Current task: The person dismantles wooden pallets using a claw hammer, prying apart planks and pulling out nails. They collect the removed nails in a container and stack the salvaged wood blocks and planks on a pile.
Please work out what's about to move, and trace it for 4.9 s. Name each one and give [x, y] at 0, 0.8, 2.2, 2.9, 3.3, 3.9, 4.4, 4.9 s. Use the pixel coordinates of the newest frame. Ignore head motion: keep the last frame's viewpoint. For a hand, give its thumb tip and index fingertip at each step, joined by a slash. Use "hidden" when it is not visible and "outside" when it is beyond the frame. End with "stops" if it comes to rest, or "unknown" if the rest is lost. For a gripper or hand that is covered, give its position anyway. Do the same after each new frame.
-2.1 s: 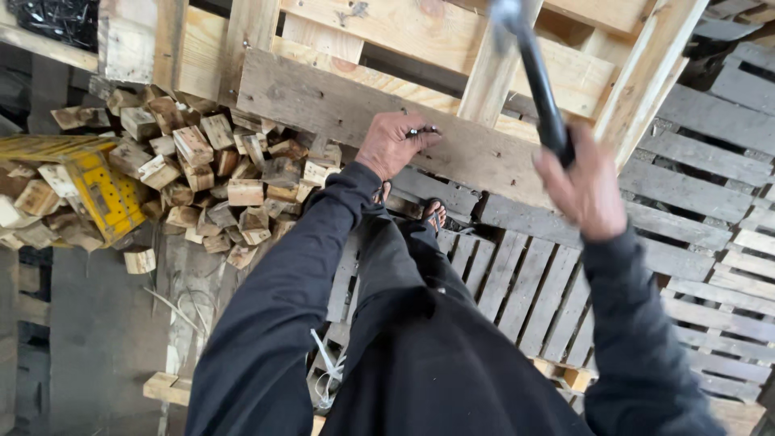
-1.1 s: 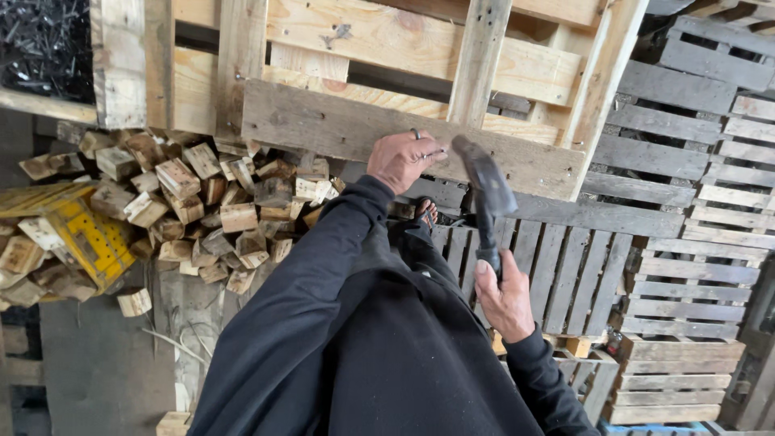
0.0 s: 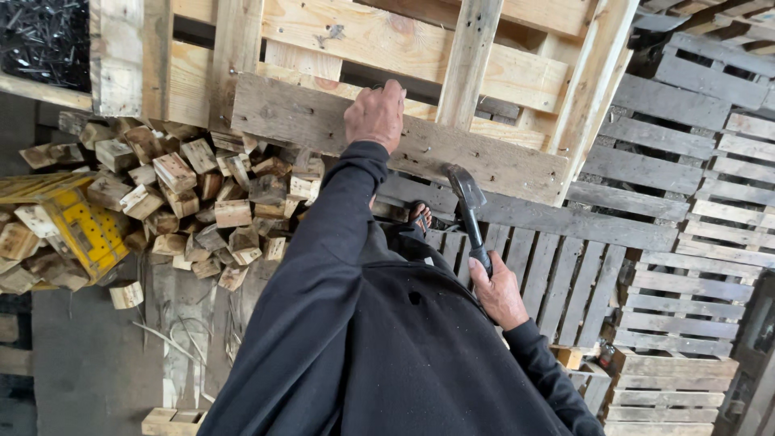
claw hammer with black grip: [471, 222] [469, 229] [525, 222] [488, 188] [461, 204] [469, 201] [481, 197] [452, 188]
handful of dark nails: hidden hidden [374, 86] [366, 80] [363, 77] [361, 78] [340, 98] [343, 152]
left hand: [404, 91]/[394, 96] [379, 78]/[374, 75] [380, 81]/[371, 69] [370, 72]/[364, 64] [370, 75]/[363, 67] [368, 73]/[361, 63] [321, 69]/[340, 65] [341, 141]/[346, 126]
right hand: [472, 260]/[479, 266] [469, 268]/[479, 271] [492, 273]/[488, 264] [492, 227]/[489, 238] [466, 230]/[463, 243] [467, 231]/[470, 240] [479, 238]/[475, 249] [454, 230]/[453, 241]

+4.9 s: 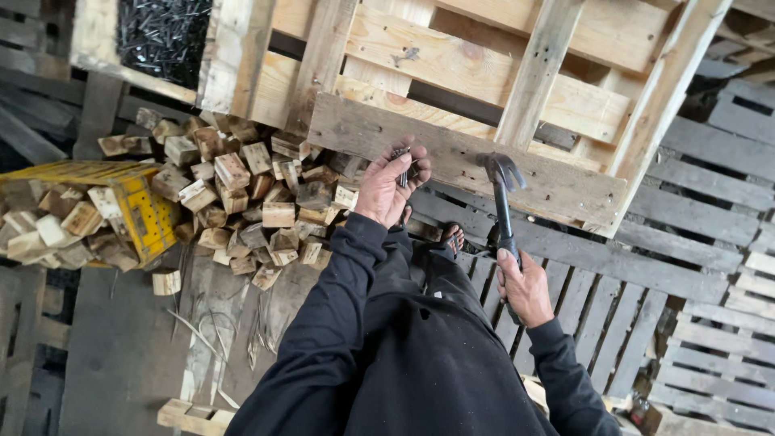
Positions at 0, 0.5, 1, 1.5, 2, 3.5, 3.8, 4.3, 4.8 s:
claw hammer with black grip: [503, 212] [486, 224] [491, 228] [493, 241] [526, 241] [676, 309] [490, 225] [469, 119] [459, 89]
handful of dark nails: [403, 167] [401, 162] [420, 150] [436, 167] [429, 153] [405, 108] [409, 110] [310, 141] [304, 131]
left hand: [404, 156]/[410, 143] [414, 162]/[417, 155] [438, 152]/[440, 146] [449, 171]/[458, 162] [439, 151]/[453, 134] [410, 103]/[404, 86] [412, 95]/[405, 82] [329, 116]/[322, 117] [316, 122]/[314, 124]
right hand: [502, 253]/[498, 265] [478, 256]/[474, 265] [478, 266]/[476, 271] [480, 281]/[478, 292] [503, 289]/[498, 291] [554, 303]/[557, 269] [484, 267]/[485, 286] [495, 165]/[514, 156] [461, 126]/[463, 95]

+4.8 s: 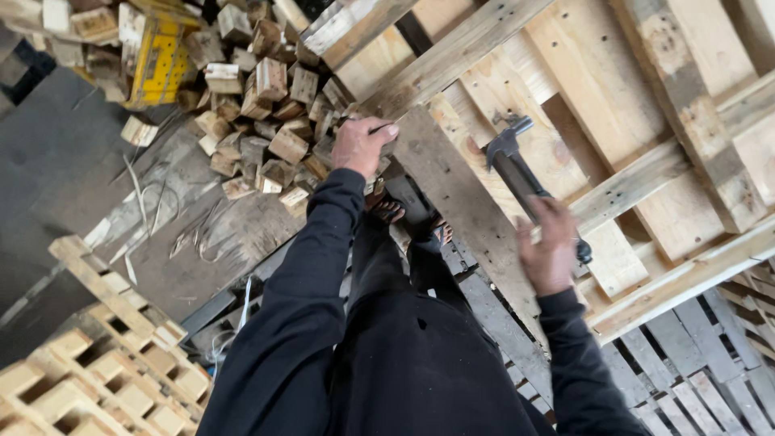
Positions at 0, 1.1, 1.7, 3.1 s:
claw hammer with black grip: [533, 194] [530, 185] [530, 185] [545, 180]
handful of dark nails: [378, 128] [398, 139] hidden hidden
left hand: [395, 130]/[390, 127] [412, 141]/[406, 138] [418, 140]/[415, 129] [405, 126]/[396, 124]
right hand: [511, 220]/[530, 196] [411, 198]/[432, 151] [416, 179]/[419, 167] [551, 220]/[572, 202]

